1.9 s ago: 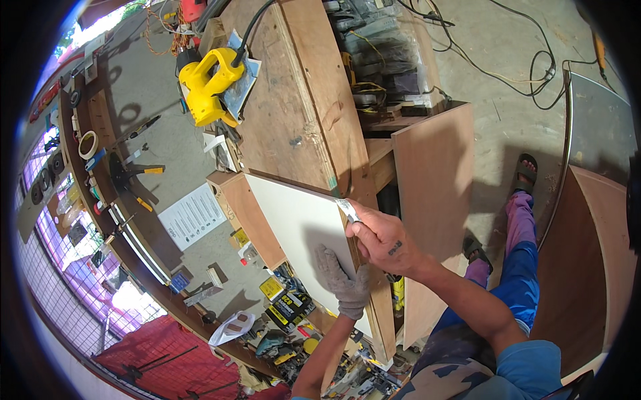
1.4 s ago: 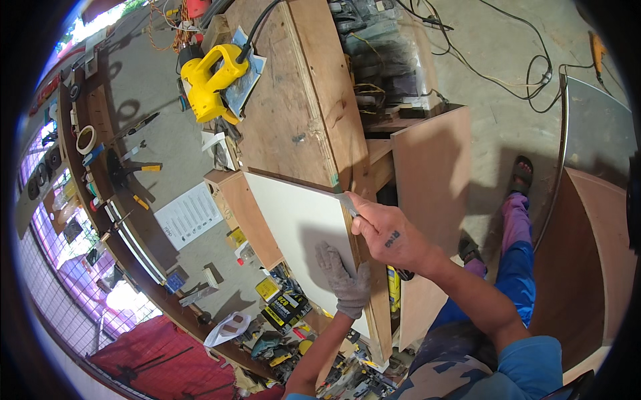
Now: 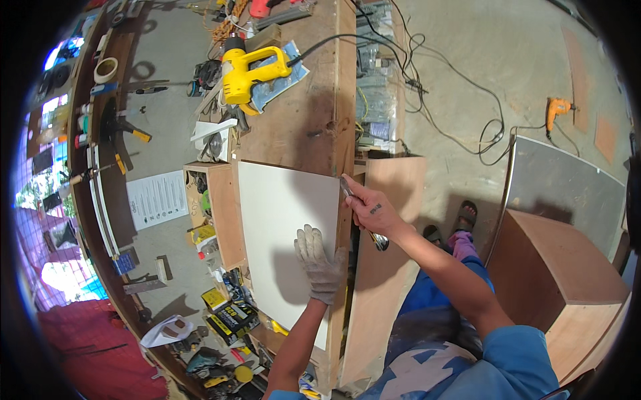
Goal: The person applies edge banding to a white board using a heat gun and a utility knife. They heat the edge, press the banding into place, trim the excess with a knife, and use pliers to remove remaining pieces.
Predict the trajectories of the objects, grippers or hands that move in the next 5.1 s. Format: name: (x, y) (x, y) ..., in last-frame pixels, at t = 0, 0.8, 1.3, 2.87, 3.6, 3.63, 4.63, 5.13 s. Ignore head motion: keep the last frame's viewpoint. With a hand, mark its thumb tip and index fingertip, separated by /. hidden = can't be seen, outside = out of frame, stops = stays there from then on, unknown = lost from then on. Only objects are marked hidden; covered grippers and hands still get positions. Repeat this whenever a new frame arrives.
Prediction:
metal utility knife: (362, 213) (374, 211) (373, 215) (357, 204) (370, 221) (369, 221) (385, 228) (383, 224)
left hand: (341, 250)/(317, 232) (330, 213)/(319, 204) (344, 171)/(330, 170) (348, 171)/(333, 170) (344, 170)/(335, 171) stops
right hand: (349, 199)/(343, 177) (354, 188)/(356, 194) (354, 193)/(357, 199) (352, 205)/(356, 200) (365, 216)/(362, 220) (365, 217)/(361, 219) (383, 227)/(375, 217) (385, 225)/(380, 216)

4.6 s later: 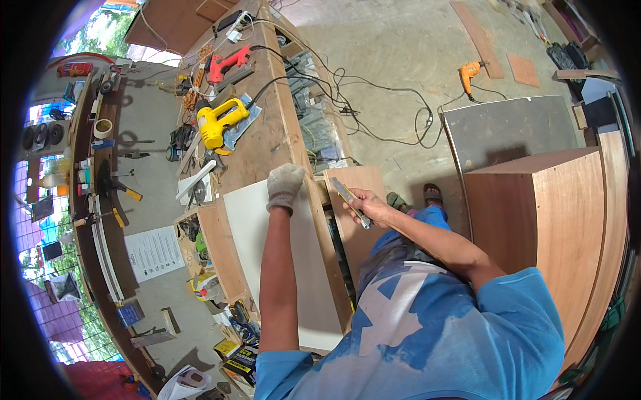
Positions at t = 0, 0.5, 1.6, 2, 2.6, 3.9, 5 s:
metal utility knife: (351, 202) (348, 201) (325, 189) (328, 194) (357, 200) (364, 151) (305, 150)
left hand: (302, 168)/(297, 175) (302, 168)/(297, 175) (297, 173)/(297, 176) (298, 172)/(296, 176) (302, 171)/(293, 178) (311, 182)/(295, 186) (317, 188)/(306, 195)
right hand: (348, 200)/(340, 197) (349, 199)/(344, 197) (333, 193)/(327, 191) (335, 201)/(332, 204) (364, 207)/(359, 200) (375, 153)/(366, 148) (317, 128)/(302, 140)

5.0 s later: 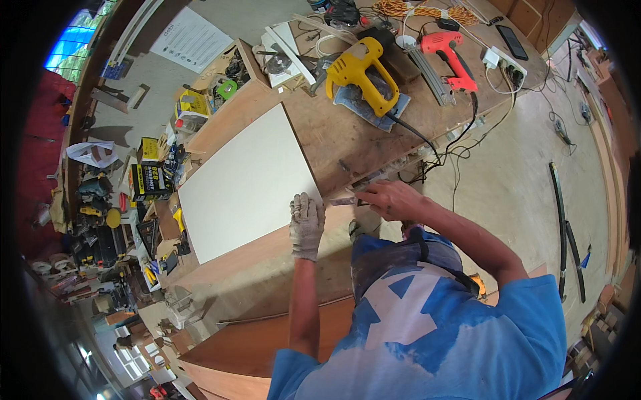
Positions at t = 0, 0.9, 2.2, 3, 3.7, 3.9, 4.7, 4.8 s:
metal utility knife: (351, 201) (336, 194) (331, 182) (349, 224) (308, 247) (316, 244) (314, 208) (312, 206)
left hand: (321, 207)/(311, 199) (317, 211)/(309, 201) (319, 208)/(310, 200) (318, 206)/(310, 203) (314, 190)/(303, 187) (309, 188)/(300, 193) (298, 195)/(289, 199) (299, 196)/(289, 200)
right hand: (376, 208)/(360, 195) (354, 192)/(342, 186) (344, 177)/(332, 173) (352, 231)/(348, 214) (308, 259)/(311, 239) (314, 255)/(319, 235) (306, 238)/(314, 213) (304, 237)/(312, 211)

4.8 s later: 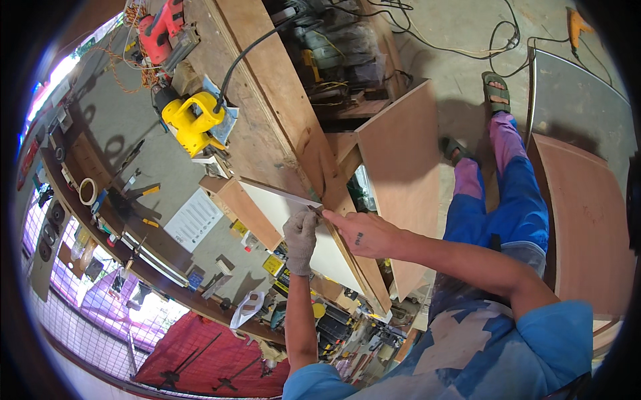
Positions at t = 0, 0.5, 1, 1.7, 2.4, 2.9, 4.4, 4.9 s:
metal utility knife: (322, 212) (334, 221) (335, 219) (357, 216) (334, 212) (351, 231) (331, 206) (349, 234)
left hand: (311, 214)/(314, 222) (313, 211)/(314, 220) (324, 201)/(302, 190) (309, 193)/(309, 204) (309, 196)/(310, 191) (306, 191)/(299, 181) (316, 195)/(310, 187) (311, 195)/(307, 187)
right hand: (347, 240)/(329, 212) (358, 242)/(339, 219) (356, 240)/(338, 218) (364, 227)/(351, 206) (342, 220)/(324, 199) (360, 239)/(345, 221) (339, 216)/(321, 192) (361, 244)/(344, 225)

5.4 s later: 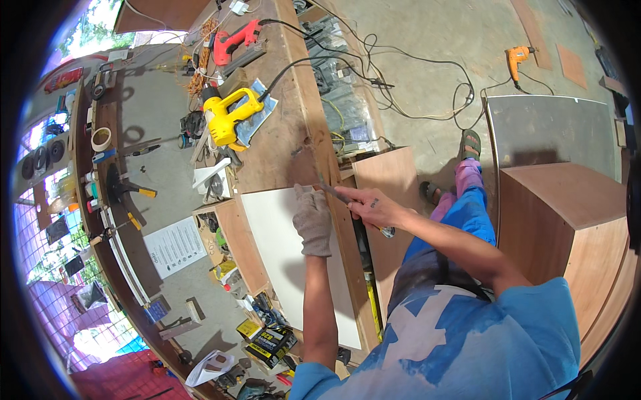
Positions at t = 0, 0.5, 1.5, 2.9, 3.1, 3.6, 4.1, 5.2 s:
metal utility knife: (344, 199) (348, 217) (380, 223) (315, 167) (319, 169) (310, 169) (316, 172) (314, 172)
left hand: (319, 193)/(317, 195) (320, 194)/(317, 194) (338, 180)/(318, 175) (343, 191)/(333, 202) (345, 197)/(335, 203) (344, 192)/(338, 200) (342, 188)/(336, 195) (339, 185)/(333, 193)
right hand: (353, 207)/(338, 188) (362, 227)/(345, 211) (375, 218)/(364, 204) (319, 130)/(312, 150) (324, 137)/(318, 156) (317, 137)/(312, 157) (328, 144)/(319, 162) (318, 142)/(316, 161)

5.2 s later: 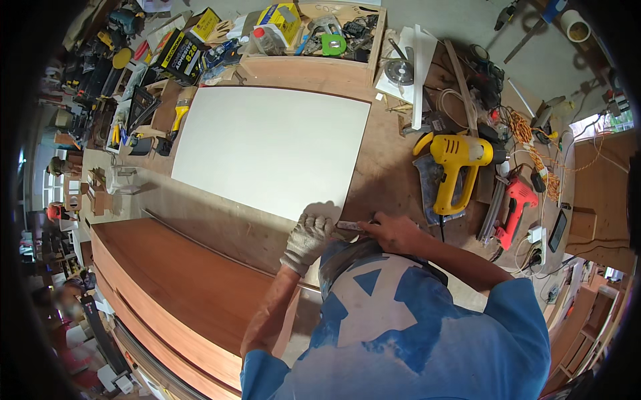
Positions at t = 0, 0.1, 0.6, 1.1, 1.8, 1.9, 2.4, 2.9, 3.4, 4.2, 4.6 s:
yellow heat gun: (459, 166) (459, 166) (459, 166) (459, 166) (462, 161) (461, 158) (497, 203) (396, 209) (407, 199) (375, 215) (349, 204)
metal utility knife: (352, 226) (349, 224) (353, 218) (390, 180) (386, 193) (386, 193) (386, 193) (386, 193) (386, 193) hidden hidden
left hand: (331, 231)/(327, 223) (331, 229)/(329, 221) (332, 226)/(333, 218) (328, 225)/(331, 217) (340, 229)/(339, 230) (338, 228)/(343, 230) (343, 219)/(351, 224) (353, 222)/(357, 218) stops
right hand: (375, 238)/(361, 224) (369, 236)/(351, 223) (368, 232)/(357, 215) (397, 209)/(397, 186) (439, 181)/(461, 168) (441, 178)/(459, 164) (510, 228)/(493, 210) (432, 220)/(410, 229) (447, 212)/(423, 221) (416, 227)/(396, 239) (384, 210)/(367, 220)

